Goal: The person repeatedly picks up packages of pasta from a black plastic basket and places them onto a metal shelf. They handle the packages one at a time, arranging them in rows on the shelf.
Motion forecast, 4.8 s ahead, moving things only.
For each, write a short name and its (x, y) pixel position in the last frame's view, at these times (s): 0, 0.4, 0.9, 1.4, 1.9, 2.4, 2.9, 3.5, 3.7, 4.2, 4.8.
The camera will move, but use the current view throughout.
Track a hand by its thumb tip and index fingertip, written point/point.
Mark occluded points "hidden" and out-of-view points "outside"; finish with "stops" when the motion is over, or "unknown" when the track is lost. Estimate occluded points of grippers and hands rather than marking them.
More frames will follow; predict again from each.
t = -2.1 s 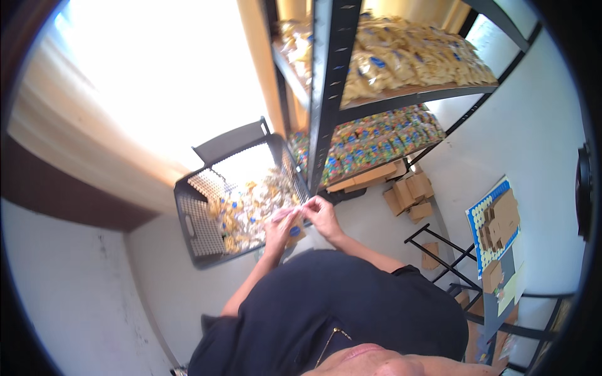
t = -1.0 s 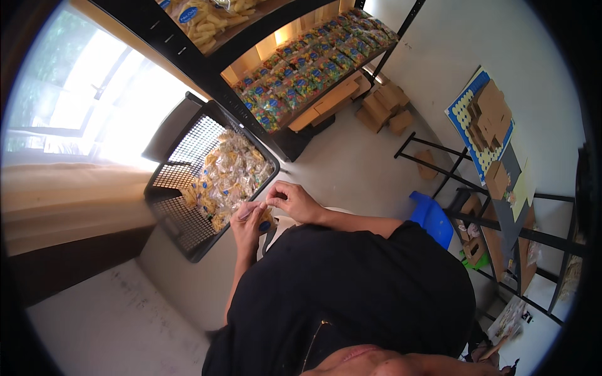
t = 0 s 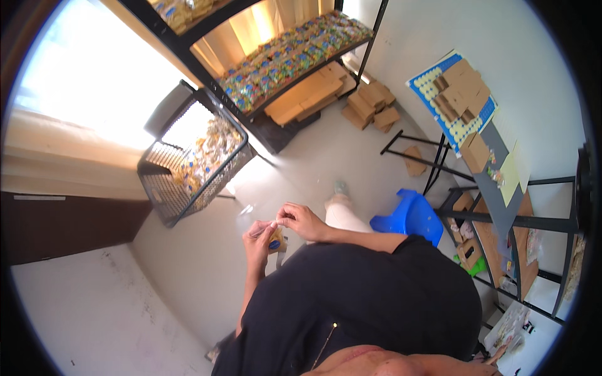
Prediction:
clear pasta bag with blue label: (276, 241) (338, 169) (364, 104) (344, 27) outside outside outside outside outside outside hidden
left hand: (274, 226)/(275, 226) (341, 154)/(341, 156) (349, 87)/(352, 87) (325, 21)/(329, 17) (330, 22)/(332, 20) (306, 25)/(307, 22) (312, 24)/(314, 22) (317, 29)/(317, 27) (308, 33)/(310, 32) (307, 44)/(310, 44) (327, 69)/(325, 68)
right hand: (280, 221)/(282, 221) (350, 152)/(348, 152) (372, 120)/(369, 100) (357, 46)/(355, 31) outside outside outside outside outside outside (353, 25)/(350, 23)

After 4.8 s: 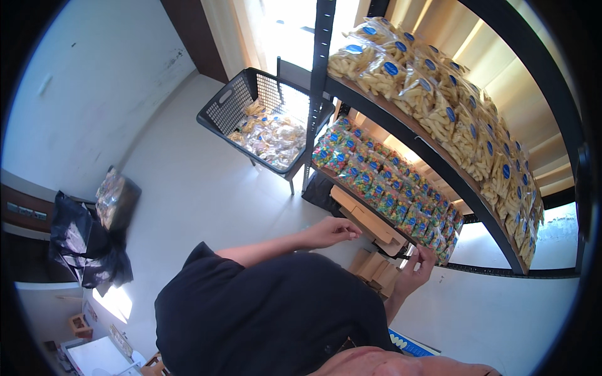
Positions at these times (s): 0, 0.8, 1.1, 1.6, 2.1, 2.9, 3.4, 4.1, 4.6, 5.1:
clear pasta bag with blue label: hidden hidden hidden hidden hidden (292, 138) (248, 128) (230, 125) (241, 134) (256, 142)
clear pasta bag with blue label: hidden hidden hidden hidden hidden (258, 124) (258, 124) (259, 127) (253, 136) (270, 152)
left hand: (353, 236)/(359, 233) (227, 149)/(234, 147) (214, 143)/(220, 142) (208, 135)/(213, 135) (233, 127)/(238, 128) (247, 136)/(249, 140) (248, 127)/(249, 131) (231, 124)/(232, 124) (240, 137)/(248, 134) (256, 146)/(267, 146)
right hand: (417, 251)/(418, 247) (266, 154)/(266, 153) (262, 149)/(261, 148) (269, 139)/(270, 135) (272, 131)/(275, 126) (292, 136)/(298, 131) (252, 123)/(256, 133) (259, 127)/(267, 128) (250, 141)/(263, 144) (265, 163)/(281, 157)

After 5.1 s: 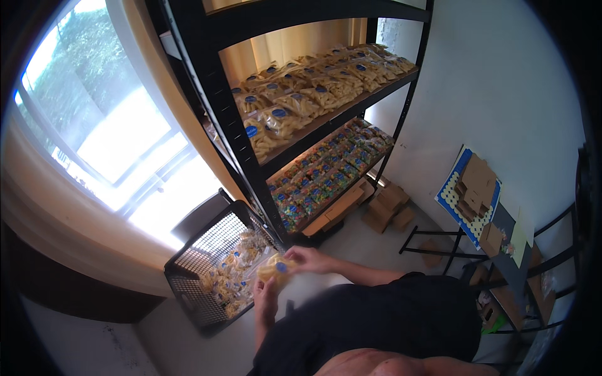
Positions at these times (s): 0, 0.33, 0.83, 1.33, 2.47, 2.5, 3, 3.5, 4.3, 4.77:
clear pasta bag with blue label: (266, 277) (306, 237) (350, 183) (345, 183) (382, 133) (382, 133) (404, 64) (388, 64) (393, 66) (392, 66)
clear pasta bag with blue label: (280, 266) (319, 219) (405, 76) (382, 68) stops
left hand: (272, 277)/(271, 268) (312, 242)/(310, 233) (354, 187)/(348, 184) (349, 187)/(342, 183) (385, 137)/(378, 133) (387, 135)/(381, 130) (377, 156)/(377, 152) (361, 169)/(361, 166) stops
right hand: (291, 273)/(286, 258) (334, 220)/(328, 209) (415, 85)/(413, 78) (389, 66)/(387, 65) (396, 139)/(386, 127) (394, 141)/(385, 131) (407, 72)/(411, 64) (396, 73)/(391, 59) (399, 80)/(398, 64) (401, 80)/(403, 65)

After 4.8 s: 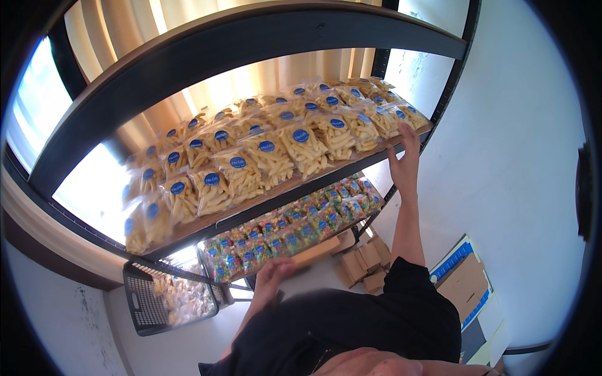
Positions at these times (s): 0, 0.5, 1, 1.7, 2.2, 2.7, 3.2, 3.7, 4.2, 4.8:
clear pasta bag with blue label: hidden hidden hidden hidden hidden hidden hidden (198, 286) (184, 288) (164, 308)
left hand: (284, 265)/(289, 260) (289, 267)/(294, 261) (265, 281)/(270, 273) (191, 345)/(186, 331) (173, 356)/(163, 347) (158, 345)/(148, 330) (153, 320)/(147, 304) (159, 310)/(163, 300) (165, 307)/(165, 295) (166, 308)/(168, 308)
right hand: (392, 147)/(400, 124) (382, 185)/(387, 168) (315, 235)/(311, 225) (218, 313)/(209, 309) (197, 331)/(192, 327) (194, 296)/(192, 294) (201, 290)/(196, 285) (200, 290)/(197, 286) (186, 290)/(191, 286) (173, 307)/(175, 306)

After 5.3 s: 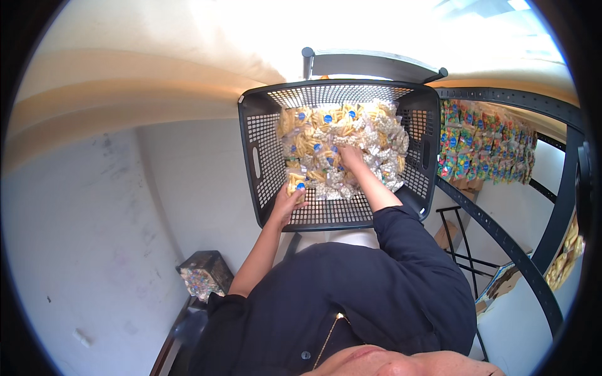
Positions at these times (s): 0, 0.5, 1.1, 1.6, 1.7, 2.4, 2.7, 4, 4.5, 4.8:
clear pasta bag with blue label: (296, 180) (302, 177) (299, 175) (286, 189) (284, 194) (308, 191) (335, 195) (421, 284) (473, 282) (480, 263)
clear pasta bag with blue label: (332, 153) (325, 177) (305, 196) (292, 208) (291, 211) (316, 207) (344, 209) (413, 291) (465, 289) (471, 271)
clear pasta bag with blue label: (352, 117) (352, 117) (352, 117) (352, 117) (349, 115) (337, 139) (358, 169) (435, 278) (483, 286) (504, 273)
left hand: (303, 189)/(300, 183) (308, 185)/(311, 174) (301, 207)/(309, 191) (286, 216)/(293, 201) (287, 218)/(293, 207) (307, 215)/(312, 195) (333, 220)/(338, 195) (410, 298)/(418, 279) (461, 297)/(467, 280) (469, 280)/(474, 259)
right hand: (341, 157)/(340, 151) (330, 173)/(328, 167) (316, 187)/(319, 183) (331, 130)/(335, 127) (332, 120)/(338, 116) (332, 143)/(334, 134) (353, 167)/(355, 149) (438, 267)/(438, 258) (479, 282)/(484, 274) (498, 270)/(505, 261)

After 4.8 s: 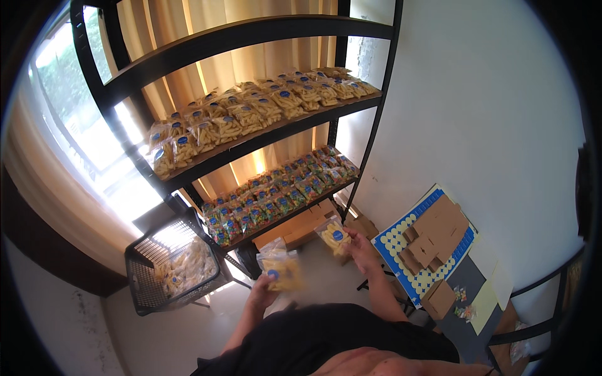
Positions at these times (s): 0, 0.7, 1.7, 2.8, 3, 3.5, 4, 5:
clear pasta bag with blue label: (274, 258) (288, 192) (283, 145) (290, 135) (289, 140) (285, 146) (325, 123) (363, 86)
clear pasta bag with blue label: (282, 273) (291, 211) (292, 169) (298, 156) (299, 161) (294, 166) (328, 145) (305, 149)
clear pasta bag with blue label: (335, 236) (368, 102) (348, 76) (360, 78) (363, 70) (355, 73) stops
left hand: (271, 277)/(281, 264) (279, 217)/(288, 209) (288, 179)/(285, 163) (300, 165)/(298, 147) (299, 169)/(296, 154) (299, 174)/(294, 162) (331, 151)/(327, 139) (311, 153)/(309, 141)
right hand: (343, 245)/(344, 231) (377, 112)/(382, 104) (343, 81)/(343, 74) (373, 86)/(377, 80) (373, 74)/(374, 70) (363, 70)/(363, 68) (336, 135)/(334, 124) (360, 83)/(365, 77)

